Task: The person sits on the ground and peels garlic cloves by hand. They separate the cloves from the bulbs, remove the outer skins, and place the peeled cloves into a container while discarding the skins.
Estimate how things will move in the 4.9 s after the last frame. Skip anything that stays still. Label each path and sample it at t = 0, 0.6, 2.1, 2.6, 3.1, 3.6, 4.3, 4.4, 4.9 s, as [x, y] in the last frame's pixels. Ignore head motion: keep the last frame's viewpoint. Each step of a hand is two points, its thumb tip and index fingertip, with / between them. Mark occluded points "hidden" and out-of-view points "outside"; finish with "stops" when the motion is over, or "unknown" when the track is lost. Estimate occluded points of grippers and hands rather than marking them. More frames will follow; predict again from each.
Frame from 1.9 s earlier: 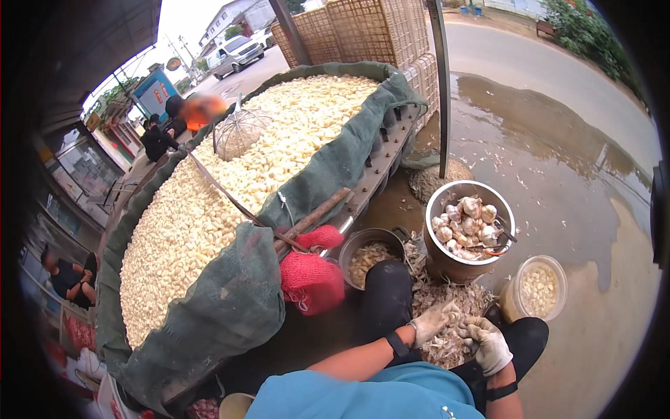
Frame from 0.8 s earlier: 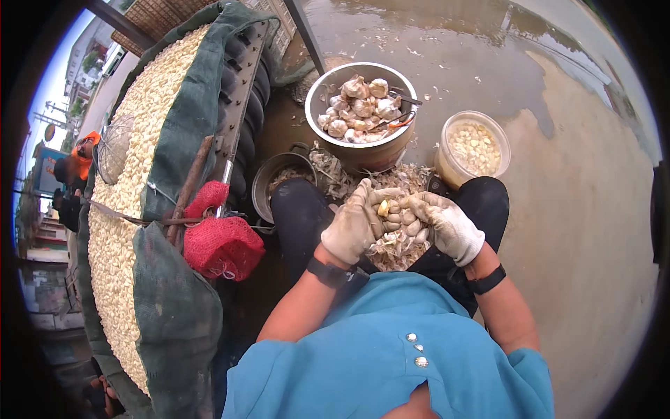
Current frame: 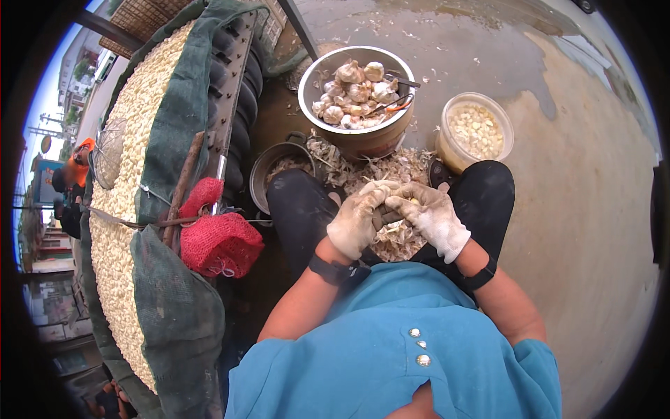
pale garlic clove: [404, 195] [419, 193] [414, 213] [406, 206] [496, 135] hidden hidden hidden hidden
left hand: [380, 192]/[398, 189] [385, 191]/[389, 188] [366, 172]/[389, 178] [371, 172]/[395, 173] [361, 160]/[371, 160] [320, 103]/[328, 109] [331, 96]/[338, 100] [328, 90]/[337, 96] [330, 81]/[339, 90]
right hand: [395, 201]/[391, 197] [444, 159]/[409, 178] [414, 182]/[399, 194] [411, 181]/[393, 187] [505, 121]/[482, 118] [415, 104]/[414, 120] [362, 121]/[360, 117] [359, 121]/[356, 117] [354, 120]/[359, 114]

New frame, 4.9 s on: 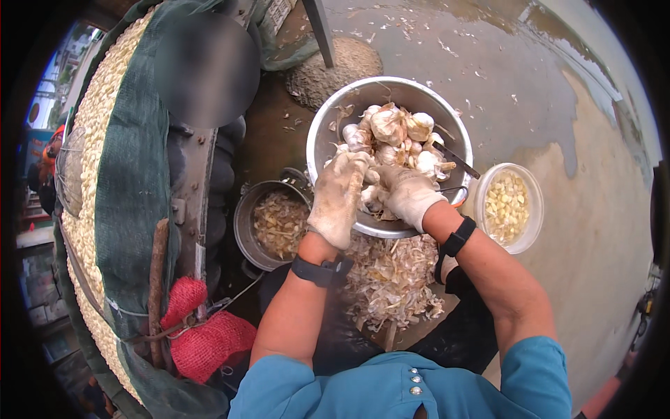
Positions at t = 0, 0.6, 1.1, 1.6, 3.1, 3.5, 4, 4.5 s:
small dark knife: [459, 162] [459, 162] [443, 149] [463, 140] hidden hidden hidden hidden
partial garlic bulb: hidden [395, 177] [396, 178] [395, 179] [412, 303] [402, 327] [401, 337] [398, 354]
left hand: [366, 159]/[373, 163] [398, 198]/[397, 185] [394, 198]/[397, 185] [395, 189]/[386, 165] [408, 320]/[418, 290] [401, 342]/[409, 315] [397, 356]/[407, 323] [395, 370]/[404, 332]
right hand: [380, 194]/[385, 179] [410, 174]/[397, 183] [445, 159]/[453, 152] [454, 146]/[461, 144] [430, 321]/[425, 300] [431, 331]/[426, 317] [424, 352]/[424, 337] [426, 355]/[424, 335]

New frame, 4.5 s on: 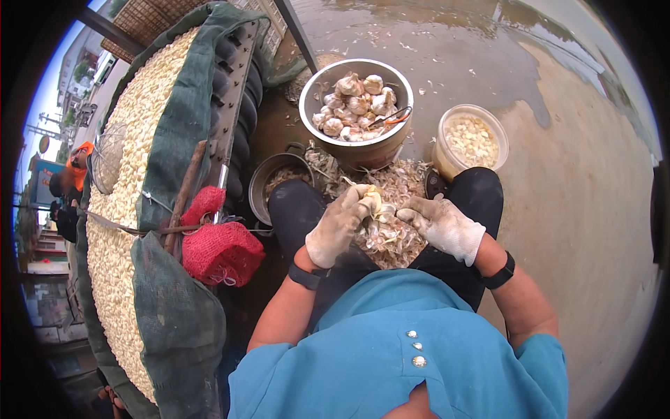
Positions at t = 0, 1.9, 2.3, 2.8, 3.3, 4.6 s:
partial garlic bulb: [373, 202] [379, 212] [376, 221] [375, 218] [377, 220] [376, 229]
left hand: [369, 207]/[376, 190] [377, 222]/[381, 208] [378, 224]/[383, 219] [367, 220]/[375, 216] [366, 220]/[375, 215] [368, 217]/[381, 229]
right hand: [407, 221]/[403, 210] [406, 228]/[407, 219] [406, 233]/[402, 224] [406, 229]/[406, 218] [403, 228]/[401, 223] [402, 240]/[391, 230]

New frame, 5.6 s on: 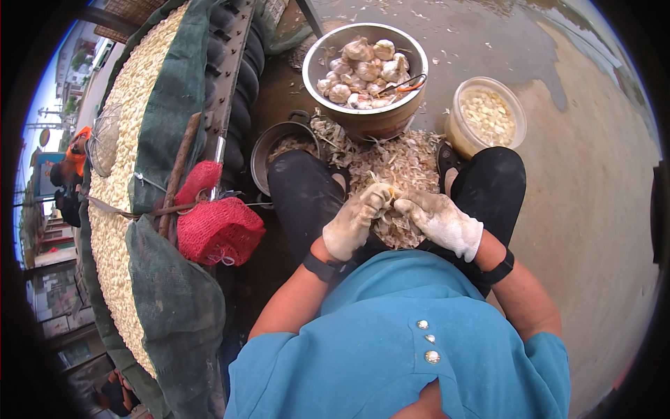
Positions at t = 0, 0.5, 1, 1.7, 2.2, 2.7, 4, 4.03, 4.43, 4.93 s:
small dark knife: hidden [426, 187] [402, 190] [416, 175] [519, 103] [433, 69] hidden hidden hidden [394, 71]
whole garlic bulb with stem: hidden hidden hidden hidden hidden hidden [369, 82] [368, 82] [365, 84] [348, 85]
partial garlic bulb: [389, 197] [379, 191] [380, 187] [396, 187] hidden hidden hidden hidden hidden hidden
left hand: [373, 198]/[390, 195] [366, 179]/[388, 192] [404, 213]/[402, 213] [410, 202]/[408, 205] [369, 144]/[371, 142] [348, 89]/[352, 91] [365, 68]/[368, 73] [363, 68]/[367, 72] [356, 69]/[364, 73] [327, 72]/[346, 71]
right hand: [400, 206]/[396, 204] [414, 200]/[428, 183] [391, 198]/[400, 186] [403, 186]/[416, 168] [507, 100]/[514, 106] [419, 70]/[433, 74] [391, 72]/[399, 70] [391, 73]/[398, 71] [392, 113]/[391, 110] [399, 91]/[407, 93]

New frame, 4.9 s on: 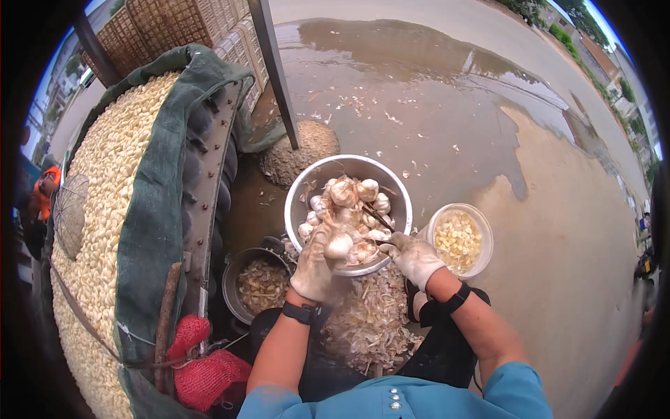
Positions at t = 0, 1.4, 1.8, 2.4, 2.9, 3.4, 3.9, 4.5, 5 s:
whole garlic bulb with stem: [338, 245] [370, 347] [379, 353] [376, 343] [367, 344] [377, 363] [379, 377] [398, 365] [390, 356]
left hand: [318, 232]/[335, 225] [361, 336]/[371, 325] [375, 347]/[377, 342] [366, 328]/[384, 325] [352, 330]/[361, 321] [371, 343]/[381, 336] [378, 353]/[396, 358] [400, 373]/[408, 345] [387, 342]/[392, 322]
right hand: [386, 247]/[391, 244] [391, 350]/[386, 348] [380, 365]/[379, 344] [382, 375]/[382, 356] [404, 348]/[401, 334] [399, 367]/[392, 355] [394, 383]/[385, 372] [401, 362]/[393, 354] [390, 378]/[390, 369]

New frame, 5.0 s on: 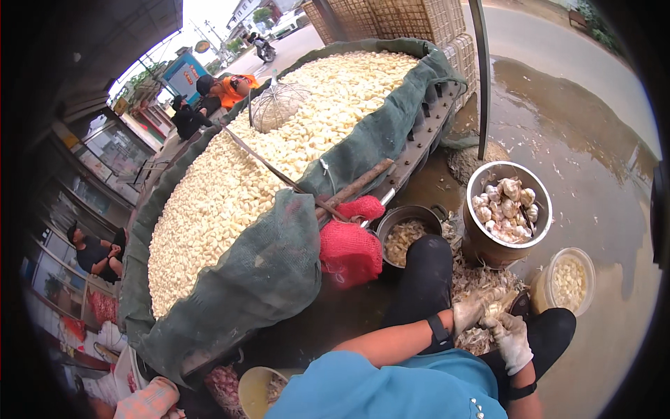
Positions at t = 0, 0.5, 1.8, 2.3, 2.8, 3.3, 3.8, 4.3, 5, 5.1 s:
whole garlic bulb with stem: [492, 313] [492, 280] [485, 313] [501, 307] [492, 296] [485, 298] [480, 295] [483, 289] [482, 309] [482, 310]
left hand: [498, 298]/[504, 294] [493, 258]/[505, 270] [501, 293]/[506, 304] [498, 306]/[505, 294] [492, 275]/[503, 285] [489, 274]/[499, 284] [489, 308]/[495, 284] [487, 279]/[496, 280] [484, 287]/[486, 291] [488, 286]/[489, 293]
right hand: [488, 321]/[486, 324] [483, 331]/[479, 326] [489, 318]/[488, 319] [510, 303]/[502, 317] [482, 326]/[489, 329] [509, 308]/[516, 304] [491, 319]/[496, 313] [488, 323]/[494, 323] [496, 314]/[493, 310] [497, 315]/[495, 310]

